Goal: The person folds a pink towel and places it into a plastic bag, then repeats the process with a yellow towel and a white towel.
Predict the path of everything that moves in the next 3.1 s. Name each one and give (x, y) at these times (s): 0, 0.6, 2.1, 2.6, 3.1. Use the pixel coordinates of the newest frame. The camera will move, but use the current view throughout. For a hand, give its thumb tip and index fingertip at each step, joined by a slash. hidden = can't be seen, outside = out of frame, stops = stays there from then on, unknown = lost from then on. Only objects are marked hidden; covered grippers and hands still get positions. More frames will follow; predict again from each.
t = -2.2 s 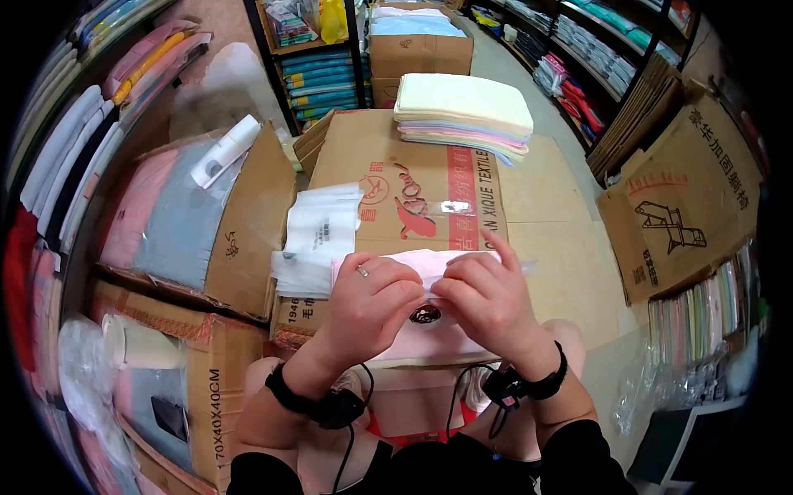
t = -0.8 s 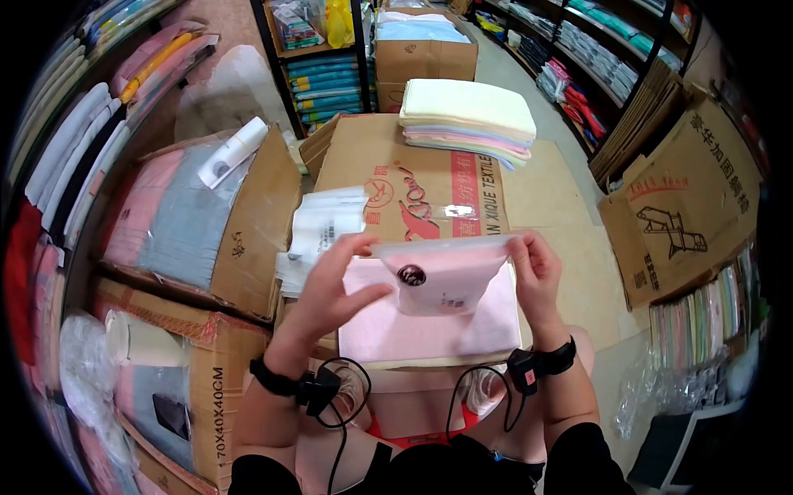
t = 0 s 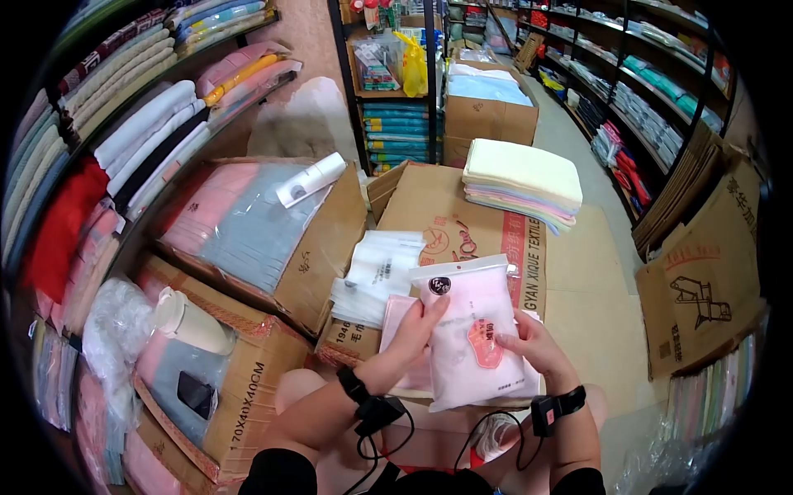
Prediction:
packaged pink towel: (476, 334) (441, 284) hidden hidden hidden
left hand: (447, 297)/(449, 289) (445, 317)/(442, 305) unknown
right hand: (500, 339)/(496, 305) (472, 290)/(477, 267) outside outside (499, 329)/(495, 324)

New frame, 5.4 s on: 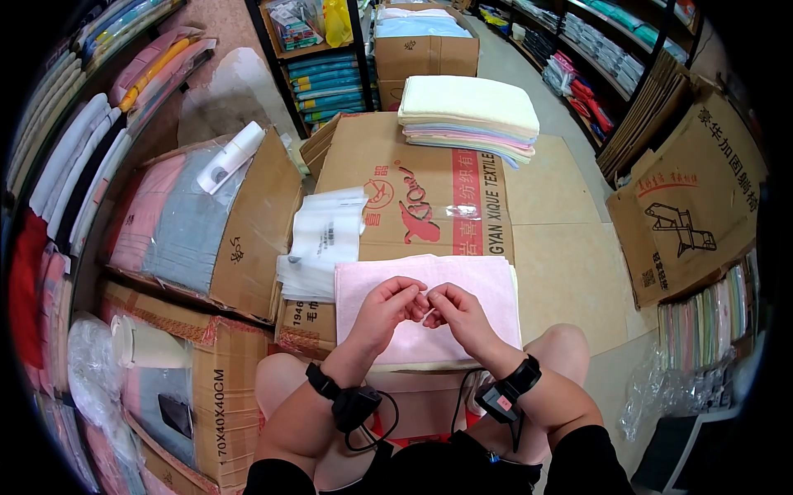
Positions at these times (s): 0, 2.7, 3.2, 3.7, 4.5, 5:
left hand: (411, 284)/(422, 285) (396, 298)/(384, 301) (396, 298)/(384, 302) (396, 299)/(386, 302) (344, 294)/(333, 288) (358, 349)/(346, 364)
right hand: (433, 291)/(425, 298) (440, 285)/(430, 292) (440, 286)/(430, 293) (439, 285)/(430, 293) (504, 279)/(519, 279) (498, 304)/(515, 297)

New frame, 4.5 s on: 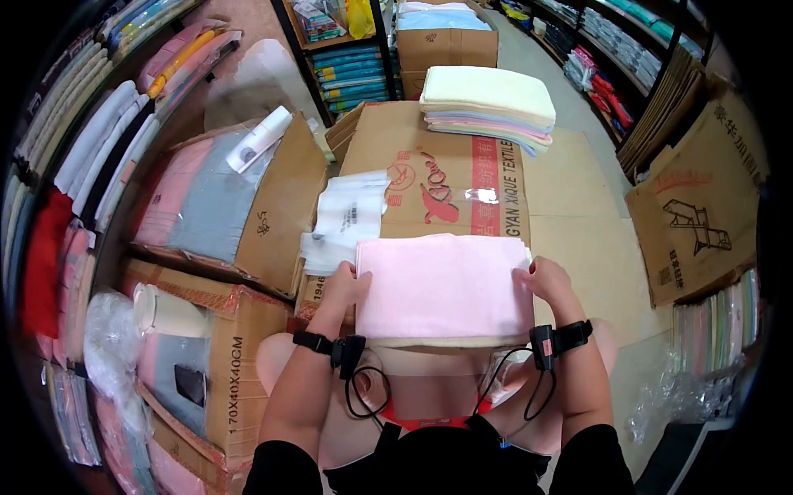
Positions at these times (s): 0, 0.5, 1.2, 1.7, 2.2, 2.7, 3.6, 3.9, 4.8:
pink towel: (444, 287) (443, 290) (460, 293) (473, 285) (467, 288) (468, 288) (442, 285) (448, 282) (445, 279)
left hand: (362, 272)/(351, 266) (373, 324)/(360, 340) (412, 307)/(405, 285) (450, 328)/(455, 294) (445, 317)/(449, 253) unknown
right hand: (518, 263)/(532, 264) (511, 286)/(528, 282) (516, 265)/(527, 259) (511, 274)/(516, 280) (458, 339)/(455, 336) (504, 332)/(495, 337) (453, 331)/(443, 303) (469, 318)/(470, 290) (492, 235)/(477, 236)

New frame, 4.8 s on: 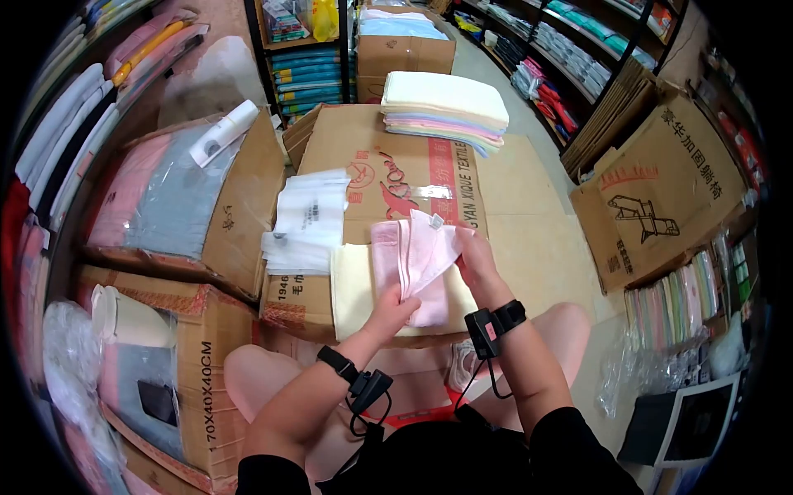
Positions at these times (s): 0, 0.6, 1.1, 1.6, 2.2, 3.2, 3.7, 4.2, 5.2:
left hand: (416, 295)/(419, 287) (420, 292)/(421, 277) (408, 298)/(397, 307) (413, 297)/(393, 291) (405, 316)/(385, 283) (403, 311)/(402, 278) (408, 299)/(402, 262) (430, 314)/(418, 270) (412, 295)/(399, 284)
right hand: (456, 222)/(440, 225) (431, 232)/(428, 207) (406, 255)/(403, 231) (404, 259)/(404, 234) (420, 299)/(412, 279) (436, 296)/(436, 269) (417, 310)/(411, 280) (443, 295)/(437, 291) (427, 297)/(448, 272)

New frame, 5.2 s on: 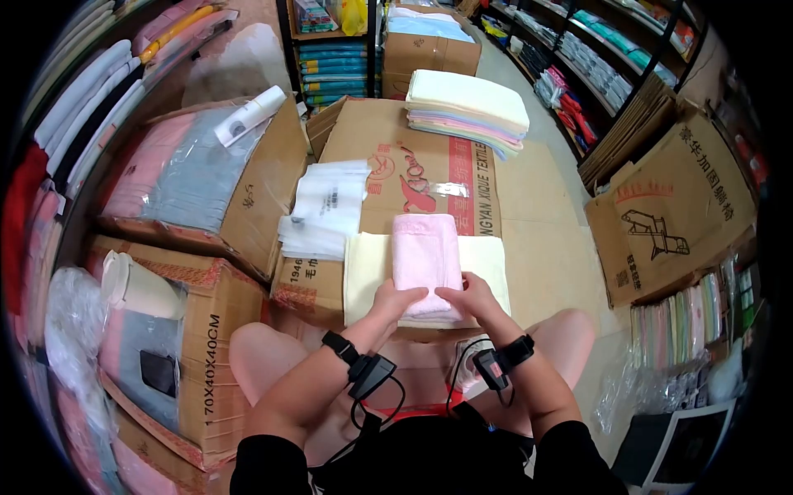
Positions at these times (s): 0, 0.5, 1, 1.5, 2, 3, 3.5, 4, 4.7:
pink towel: (428, 262) (474, 220) (461, 242) (455, 277) (443, 269) stops
left hand: (424, 286)/(411, 275) (416, 246)/(413, 222) (425, 260)/(423, 243) (422, 279)/(428, 265) (414, 269)/(397, 260) (326, 233)/(325, 229) (315, 241)/(317, 242) (325, 236)/(315, 234) (327, 235)/(320, 234)
right hand: (438, 289)/(461, 267) (457, 255)/(457, 233) (436, 302)/(433, 298) (451, 267)/(452, 239) (422, 302)/(430, 262) (440, 287)/(428, 270) stops

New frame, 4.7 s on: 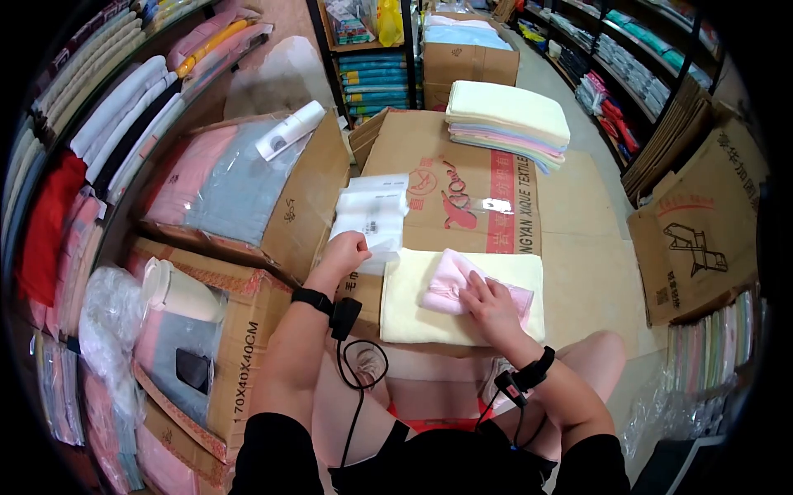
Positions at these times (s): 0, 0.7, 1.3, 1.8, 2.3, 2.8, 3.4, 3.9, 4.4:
pink towel: (476, 287) (485, 291) (493, 287) stops
translucent plastic bag: (369, 226) (380, 228) (383, 232) (389, 264) (395, 281) (405, 278) (403, 277) (426, 294) (405, 288)
left hand: (369, 249)/(361, 247) (378, 255)/(380, 258) (378, 247)/(376, 243) (426, 266)/(418, 272) (430, 294)/(428, 297) (394, 285)/(390, 289) (407, 284)/(398, 284) (465, 362)/(466, 357) (433, 337)/(432, 330)
right hand: (475, 304)/(466, 287) (474, 302)/(470, 290) (482, 298)/(479, 283) (469, 312)/(479, 271) (431, 287)/(438, 287) (437, 291)/(447, 295) (421, 311)/(413, 298) (416, 300)/(418, 266) (411, 344)/(399, 323)

